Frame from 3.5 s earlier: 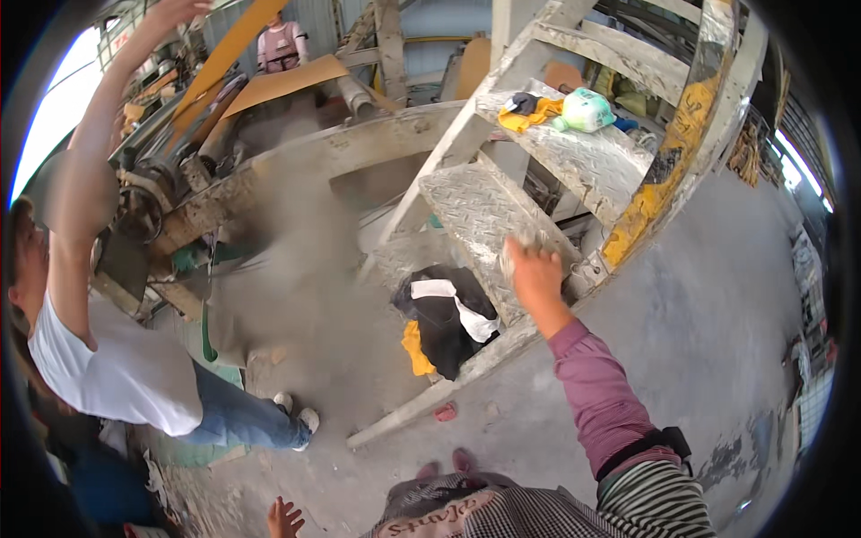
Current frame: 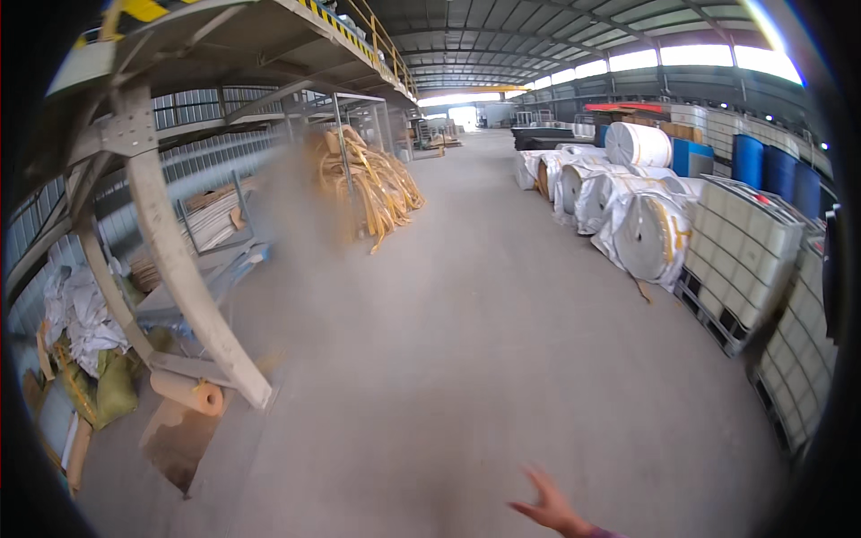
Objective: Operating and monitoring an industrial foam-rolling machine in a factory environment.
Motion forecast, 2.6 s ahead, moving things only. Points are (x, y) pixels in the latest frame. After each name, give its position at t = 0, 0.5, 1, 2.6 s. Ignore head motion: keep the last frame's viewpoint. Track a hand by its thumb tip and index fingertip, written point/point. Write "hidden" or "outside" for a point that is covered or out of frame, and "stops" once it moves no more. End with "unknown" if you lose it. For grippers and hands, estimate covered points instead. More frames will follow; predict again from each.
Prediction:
left hand: outside/(331, 531) (400, 327)/(387, 329) (425, 244)/(420, 242) (406, 179)/(403, 179)
right hand: (510, 511)/(523, 474) (507, 277)/(517, 275) (498, 225)/(505, 224) (438, 177)/(441, 176)

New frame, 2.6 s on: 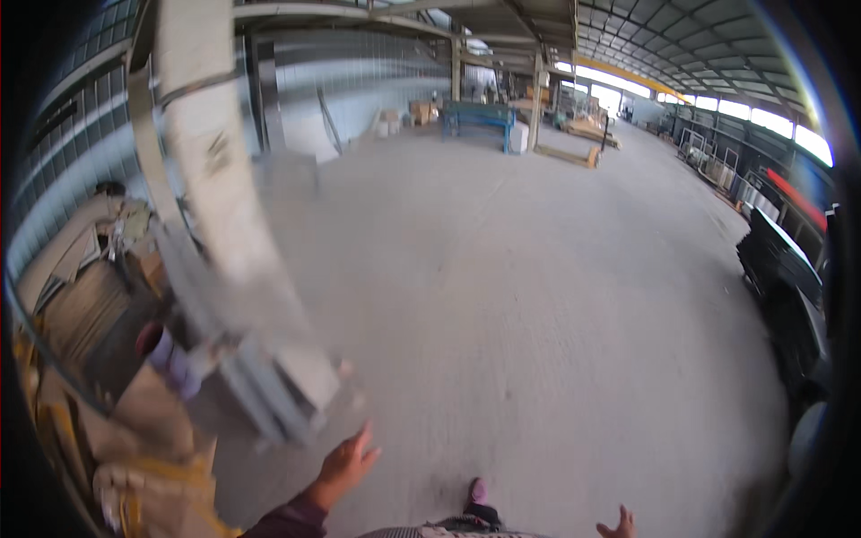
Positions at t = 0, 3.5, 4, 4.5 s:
left hand: (368, 460)/(355, 437) (441, 99)/(442, 99) (460, 92)/(461, 92) (478, 90)/(479, 89)
right hand: (590, 520)/(614, 499) (457, 103)/(457, 105) (472, 100)/(471, 100) (484, 93)/(484, 94)

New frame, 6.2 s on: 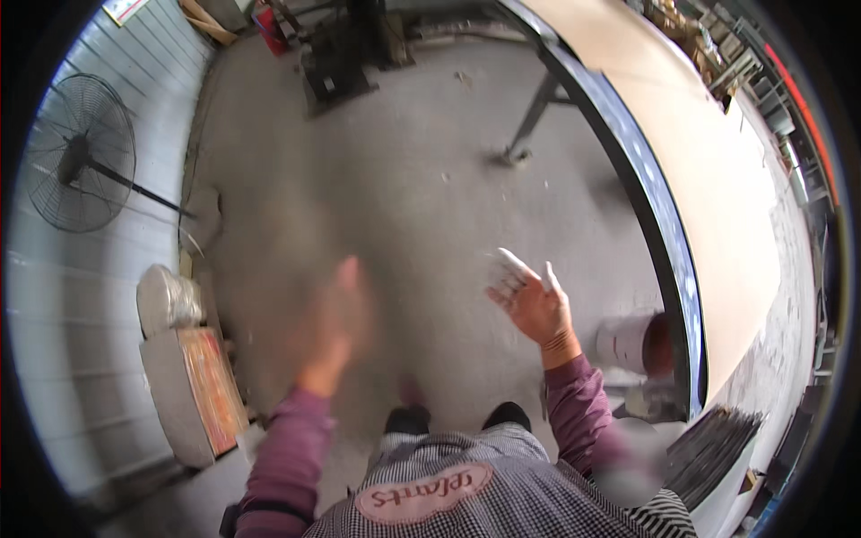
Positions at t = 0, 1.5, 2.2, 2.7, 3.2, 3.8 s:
left hand: (339, 296)/(347, 273) outside outside outside outside outside
right hand: (551, 268)/(508, 262) outside outside outside outside outside

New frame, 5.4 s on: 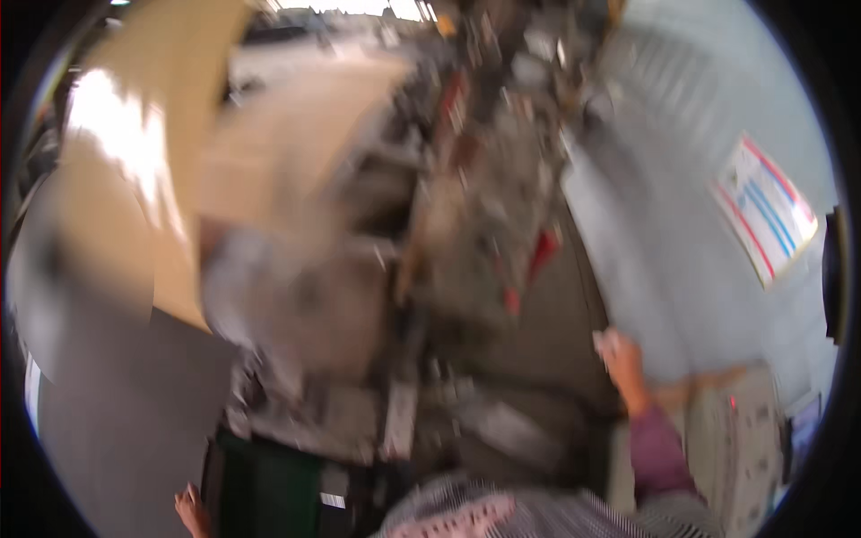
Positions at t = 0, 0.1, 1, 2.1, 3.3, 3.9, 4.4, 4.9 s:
left hand: (193, 496)/(189, 485) (191, 491)/(186, 482) (188, 500)/(188, 500) (207, 500)/(204, 490) (211, 489)/(209, 490) (194, 500)/(197, 501) (619, 389)/(613, 382) (665, 395)/(671, 409)
right hand: (598, 342)/(612, 352) (586, 335)/(594, 341) (545, 316)/(542, 312) (591, 335)/(596, 339) (608, 337)/(612, 342) (594, 285)/(581, 256) (582, 383)/(576, 372) (667, 437)/(678, 419)

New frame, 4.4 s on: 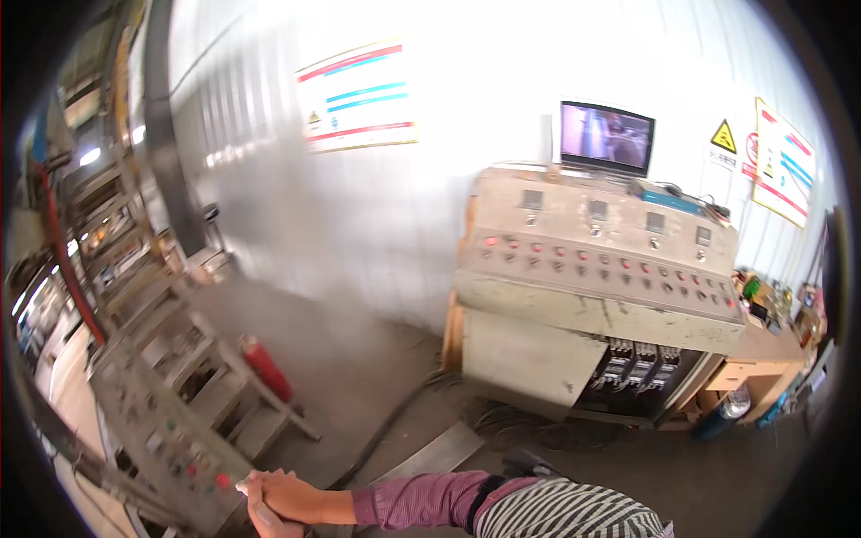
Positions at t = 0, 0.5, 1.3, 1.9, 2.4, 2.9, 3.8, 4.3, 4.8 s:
left hand: (258, 489)/(268, 474) (377, 372)/(402, 368) (436, 341)/(436, 337) (381, 380)/(412, 357) (431, 413)/(421, 390) (402, 373)/(396, 369) (344, 470)/(343, 457) outside unknown
right hand: (257, 499)/(252, 492) (422, 401)/(404, 382) (452, 370)/(443, 331) (419, 373)/(405, 354) (419, 339)/(417, 349) (429, 383)/(401, 357) (410, 437)/(404, 435) (349, 469)/(353, 471) (349, 431)/(347, 426)

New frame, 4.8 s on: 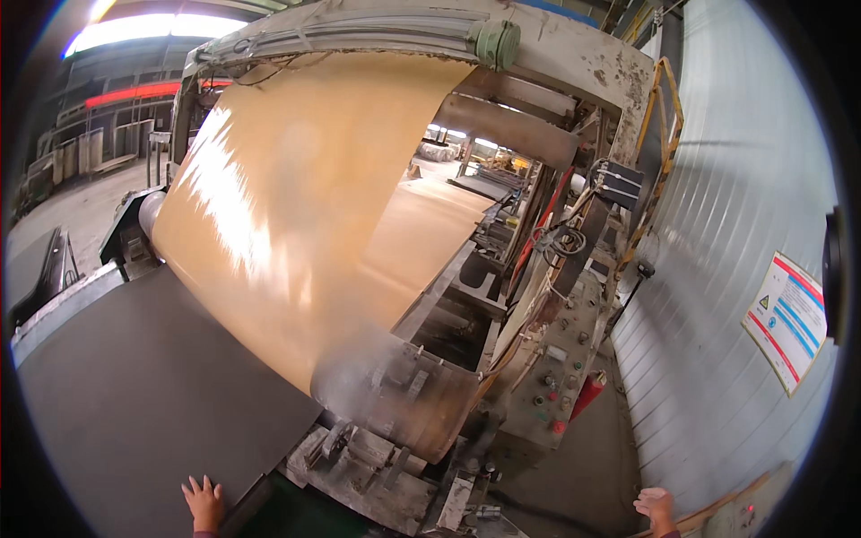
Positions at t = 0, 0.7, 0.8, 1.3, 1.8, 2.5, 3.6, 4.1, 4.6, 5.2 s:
left hand: (215, 487)/(202, 482) (221, 486)/(212, 479) (204, 476)/(202, 481) outside outside outside (734, 496)/(733, 490) (713, 532)/outside (744, 521)/(735, 533) outside
right hand: (645, 495)/(645, 492) (651, 480)/(652, 492) (649, 483)/(650, 484) outside/(638, 535) outside outside (733, 511)/(728, 507) (707, 535)/(701, 535) outside/(723, 536) unknown

